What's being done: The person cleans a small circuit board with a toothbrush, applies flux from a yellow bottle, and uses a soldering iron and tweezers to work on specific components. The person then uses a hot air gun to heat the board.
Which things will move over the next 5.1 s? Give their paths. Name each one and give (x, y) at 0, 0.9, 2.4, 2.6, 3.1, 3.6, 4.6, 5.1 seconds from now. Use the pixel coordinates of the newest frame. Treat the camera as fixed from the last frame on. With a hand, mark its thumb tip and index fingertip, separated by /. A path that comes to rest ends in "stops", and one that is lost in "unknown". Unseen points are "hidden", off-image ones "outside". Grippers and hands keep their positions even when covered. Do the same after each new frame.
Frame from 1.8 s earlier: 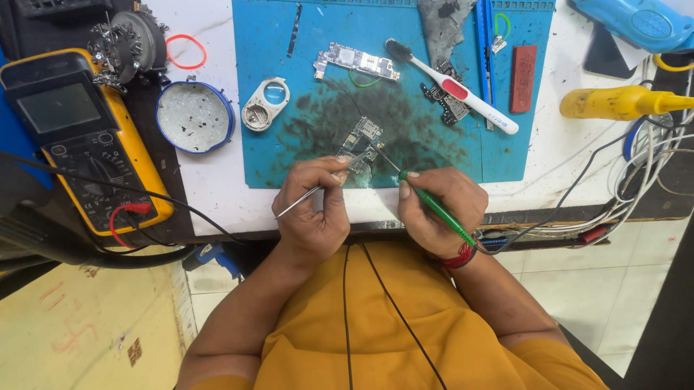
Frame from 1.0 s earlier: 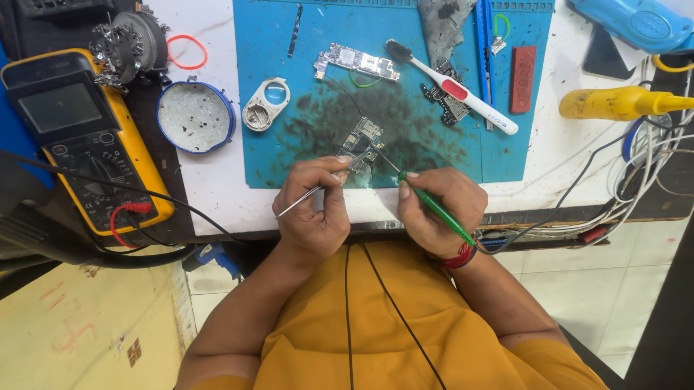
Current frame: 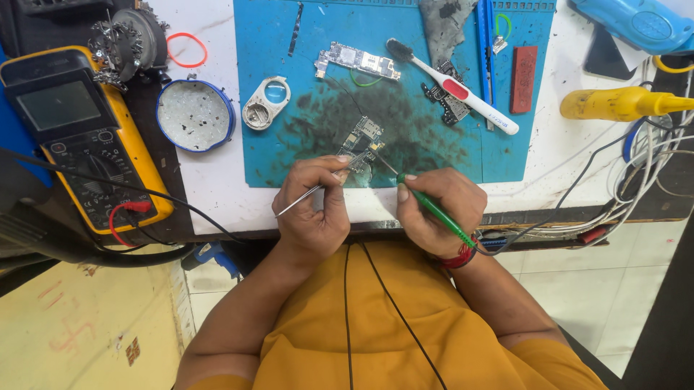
green soldering iron: (429, 205) (428, 206) (444, 204) (438, 203) (435, 202) stops

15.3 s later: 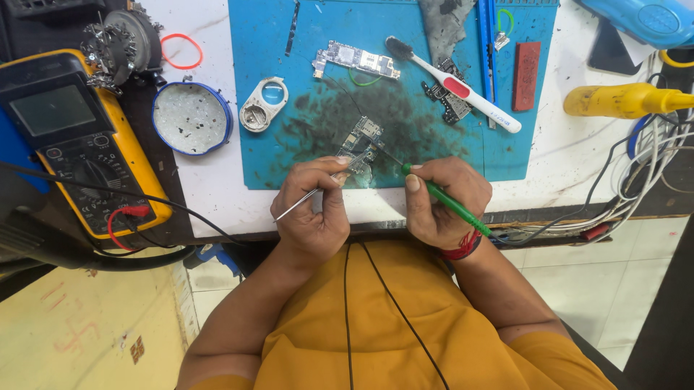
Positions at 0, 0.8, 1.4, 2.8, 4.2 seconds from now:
left hand: (339, 176)/(332, 179) (345, 163)/(336, 165) stops

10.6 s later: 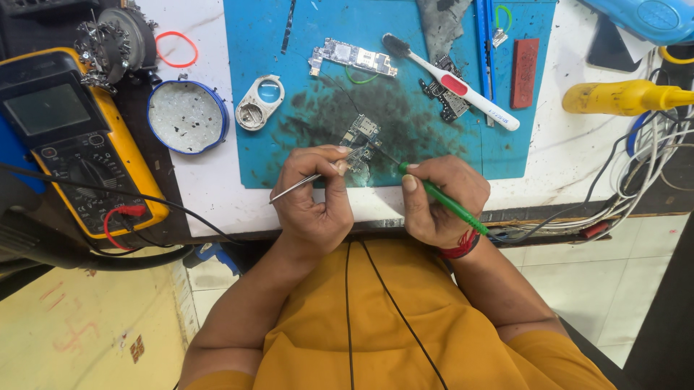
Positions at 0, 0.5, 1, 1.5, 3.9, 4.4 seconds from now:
metal tweezers: (319, 174) (319, 175) (319, 175) (314, 172) (304, 173) (290, 170)
left hand: (340, 163)/(331, 167) (341, 163)/(332, 168) (340, 163)/(331, 167) (337, 163)/(324, 164) (332, 170)/(318, 163) (318, 168)/(306, 161)
right hand: (409, 172)/(415, 172) (408, 173)/(415, 173) (410, 171)/(416, 171) (422, 172)/(428, 169) (603, 172)/(630, 159) (27, 34)/(32, 21)

